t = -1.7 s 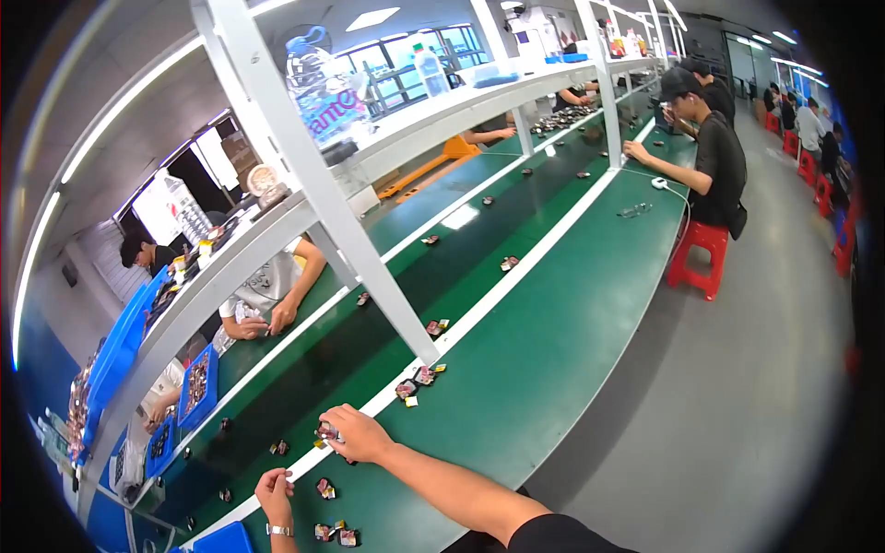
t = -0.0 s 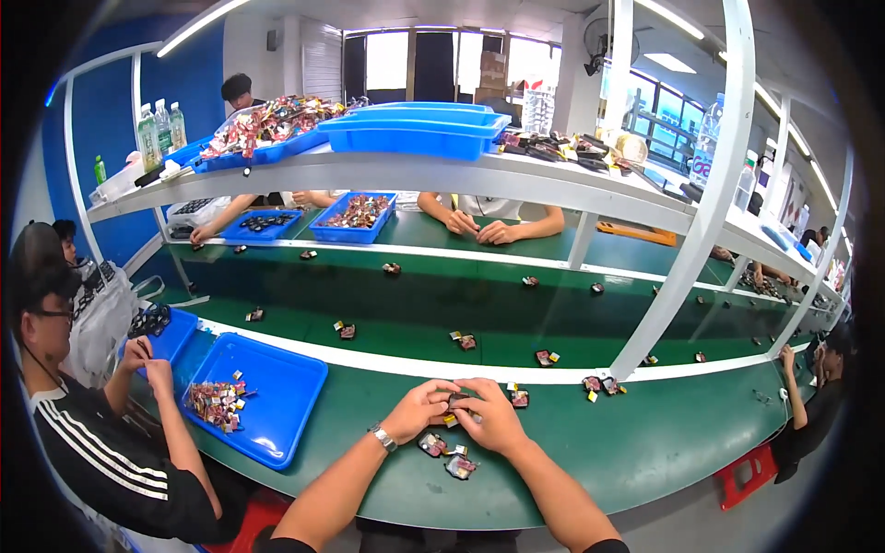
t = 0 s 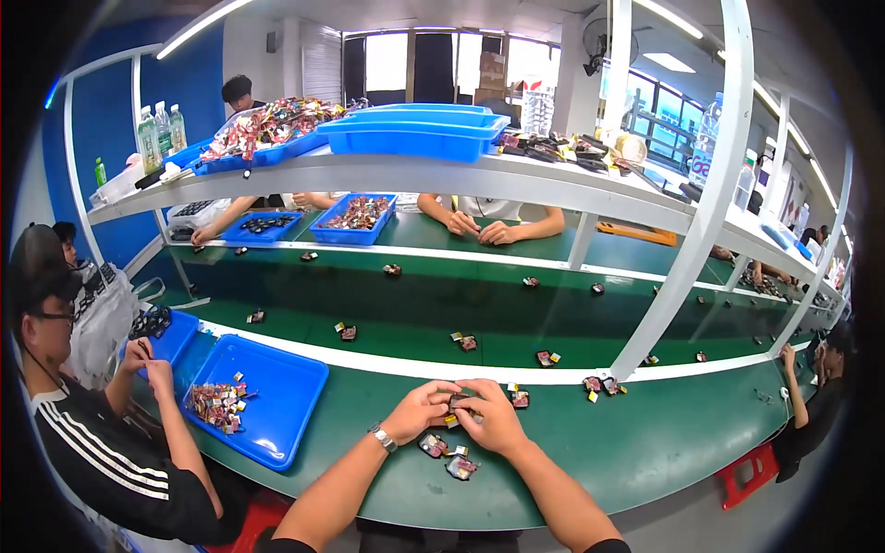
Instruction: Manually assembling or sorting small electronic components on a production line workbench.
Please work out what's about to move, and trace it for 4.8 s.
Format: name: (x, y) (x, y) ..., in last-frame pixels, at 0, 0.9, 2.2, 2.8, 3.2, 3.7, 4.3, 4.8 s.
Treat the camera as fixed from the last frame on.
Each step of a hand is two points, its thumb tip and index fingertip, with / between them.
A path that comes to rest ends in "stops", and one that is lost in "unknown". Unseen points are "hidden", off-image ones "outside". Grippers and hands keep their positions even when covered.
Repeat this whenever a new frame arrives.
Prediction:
small black electronic module with battery: (455, 401) (471, 403) (470, 398) (474, 405) (481, 407) (507, 406) (485, 390) (530, 359)
small black electronic module with battery: (466, 341) (466, 341) (466, 341) (466, 341) (466, 341) (466, 341) (466, 341) (539, 345)
left hand: (448, 406)/(458, 388) (449, 402)/(457, 392) (446, 397)/(453, 385) (447, 396)/(453, 385) (448, 398)/(454, 387) (444, 396)/(447, 385) (439, 391)/(445, 374) (431, 387)/(439, 382)
right hand: (460, 411)/(459, 405) (456, 413)/(455, 405) (461, 404)/(461, 396) (458, 403)/(460, 393) (460, 400)/(461, 393) (460, 401)/(459, 393) (454, 390)/(458, 376) (530, 346)/(552, 337)

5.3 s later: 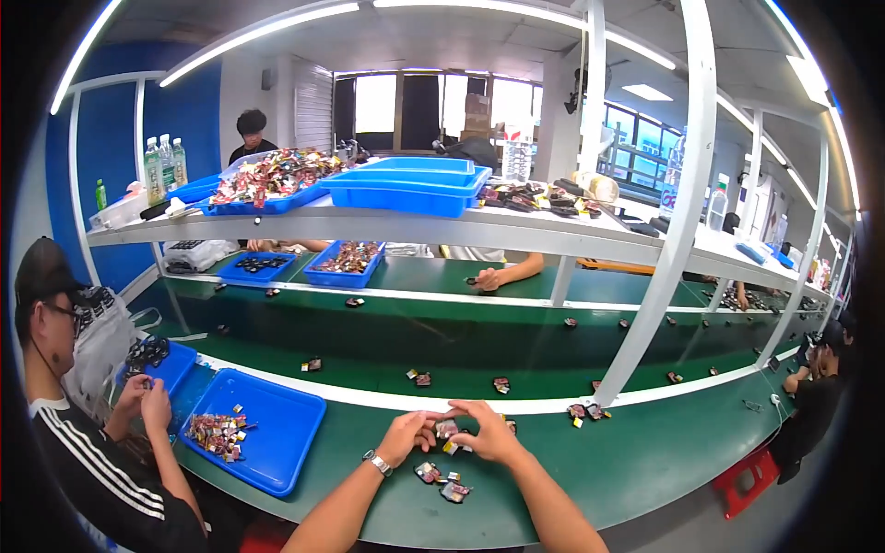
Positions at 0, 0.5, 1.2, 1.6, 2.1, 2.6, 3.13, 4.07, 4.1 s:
left hand: (422, 414)/(440, 418) (431, 430)/(440, 420) (435, 438)/(443, 422) (431, 431)/(438, 417) stops
right hand: (454, 439)/(452, 402) (448, 445)/(444, 432) (445, 441)/(444, 435) (443, 438)/(443, 432) (440, 438)/(440, 432) (442, 436)/(441, 431) (441, 438)/(437, 430) (444, 433)/(444, 425) (445, 433)/(445, 426)

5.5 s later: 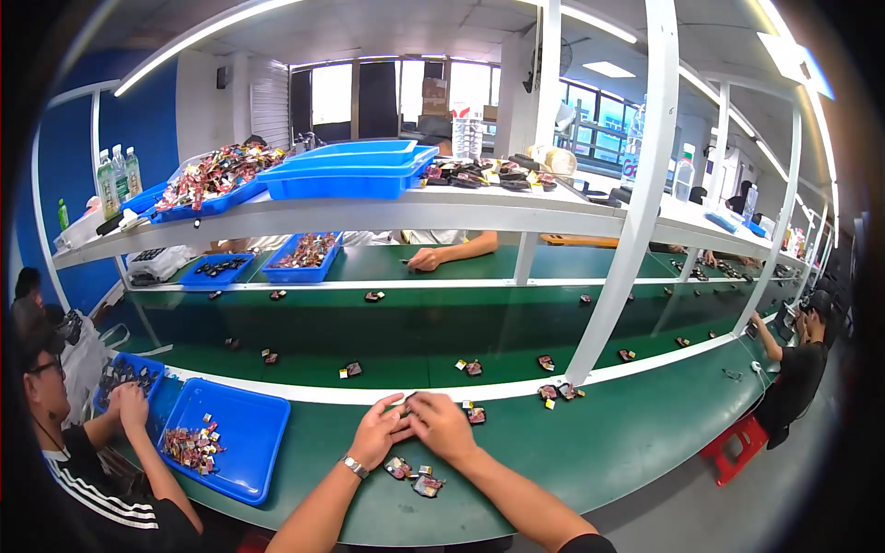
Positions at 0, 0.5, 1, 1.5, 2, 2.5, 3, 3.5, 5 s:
small black electronic module with battery: (409, 408) (479, 381) (526, 359) stops
small black electronic module with battery: (472, 368) (472, 368) (501, 360) (501, 362) (387, 428) (413, 422) (408, 431) (408, 425) (412, 418)
left hand: (398, 416)/(403, 401) (388, 418)/(391, 409) (388, 418)/(395, 413) (406, 421)/(412, 417) (388, 409)/(408, 415) (392, 423)/(401, 411) (398, 428)/(408, 416) (407, 431)/(414, 414) (399, 423)/(404, 413)
right hand: (413, 417)/(412, 402) (480, 358)/(493, 355) (476, 368)/(484, 362) (505, 369)/(504, 358) (414, 441)/(398, 412) (407, 440)/(408, 429) (409, 439)/(406, 430) (419, 435)/(415, 429) (409, 432)/(404, 422)

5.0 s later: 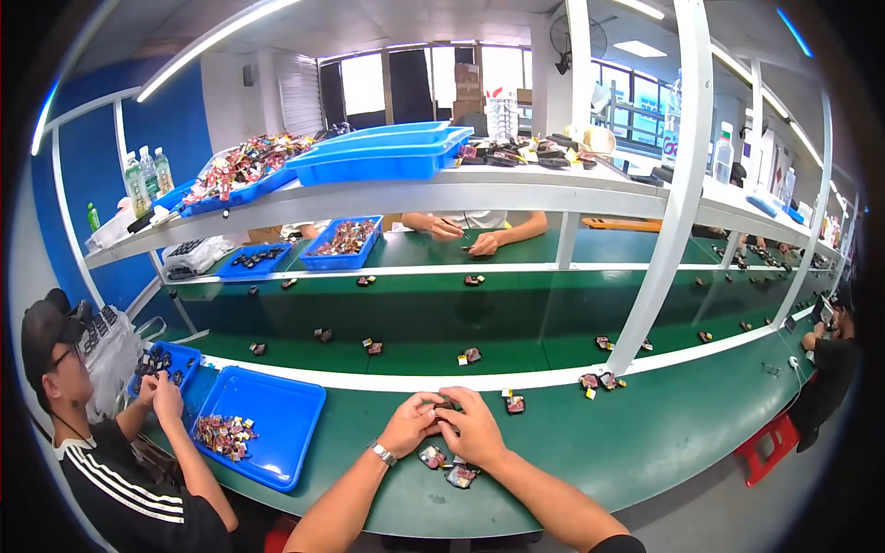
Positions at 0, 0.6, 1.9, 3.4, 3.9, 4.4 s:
small black electronic module with battery: (447, 406) (447, 408) (456, 411) (559, 346) (581, 352) (581, 352)
small black electronic module with battery: (472, 355) (472, 355) (472, 355) (472, 355) (542, 350) (458, 406)
left hand: (435, 411)/(440, 401) (437, 410)/(441, 398) (433, 410)/(435, 397) (436, 402)/(441, 388) (439, 406)/(444, 399) (444, 395)/(459, 399)
right hand: (445, 420)/(440, 410) (444, 420)/(440, 407) (448, 419)/(443, 406) (556, 351)/(566, 340) (525, 357)/(543, 347) (482, 409)/(494, 372)

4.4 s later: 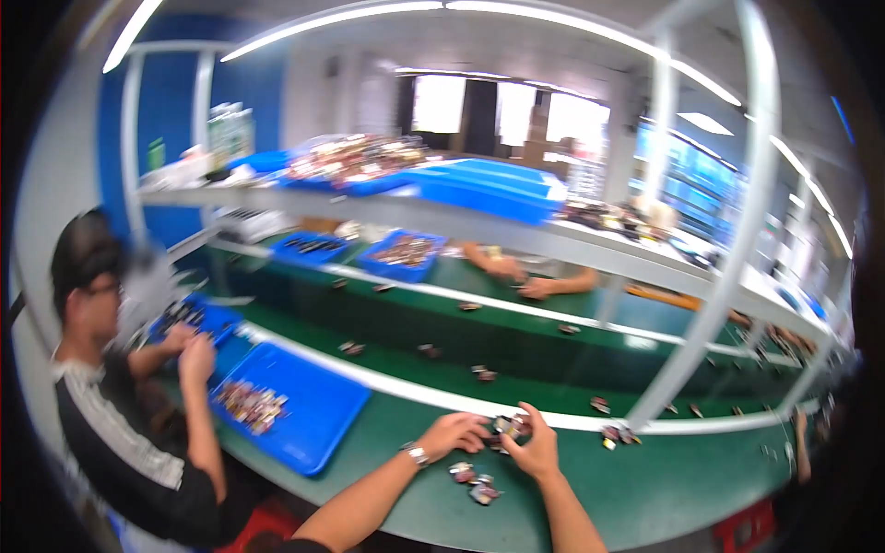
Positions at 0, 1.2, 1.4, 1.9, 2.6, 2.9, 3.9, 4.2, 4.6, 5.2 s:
small black electronic module with battery: (509, 426) (472, 406) (478, 409) (497, 416) (507, 420) (508, 423) (519, 419) stops
left hand: (474, 418)/(484, 425) (469, 435)/(478, 421) (469, 438)/(479, 423) (468, 444)/(481, 427) (467, 435)/(475, 427) (465, 434)/(474, 427) (464, 431)/(467, 423) stops
right hand: (504, 437)/(523, 406) (488, 441)/(483, 431) (481, 445)/(478, 435) (480, 443)/(479, 439) (477, 444)/(475, 438) (474, 445)/(472, 438) (473, 442)/(473, 431) stops

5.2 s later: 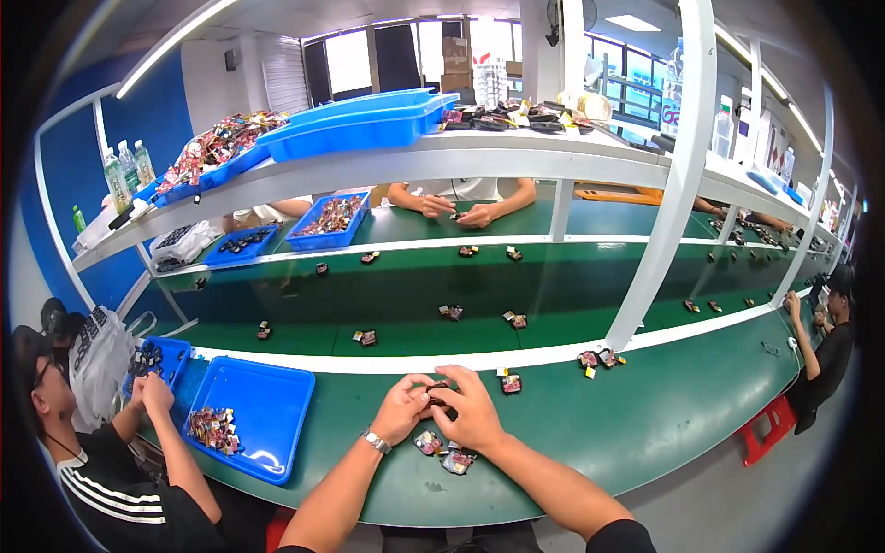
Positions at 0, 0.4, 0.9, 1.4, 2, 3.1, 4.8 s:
small black electronic module with battery: (438, 394) (441, 394) (439, 391) (441, 391) (440, 387) hidden (609, 315)
small black electronic module with battery: (517, 321) (517, 321) (517, 321) (517, 321) (517, 321) (563, 312) (440, 400)
left hand: (429, 395)/(430, 383) (429, 395)/(432, 383) (432, 391)/(438, 379) (435, 391)/(440, 380) (430, 390)/(433, 378) (439, 387)/(446, 373) (438, 403)/(445, 383)
right hand: (438, 405)/(433, 394) (442, 403)/(438, 392) (448, 394)/(447, 387) (446, 396)/(446, 388) (442, 395)/(442, 384) (556, 319)/(570, 303) (450, 401)/(447, 396)

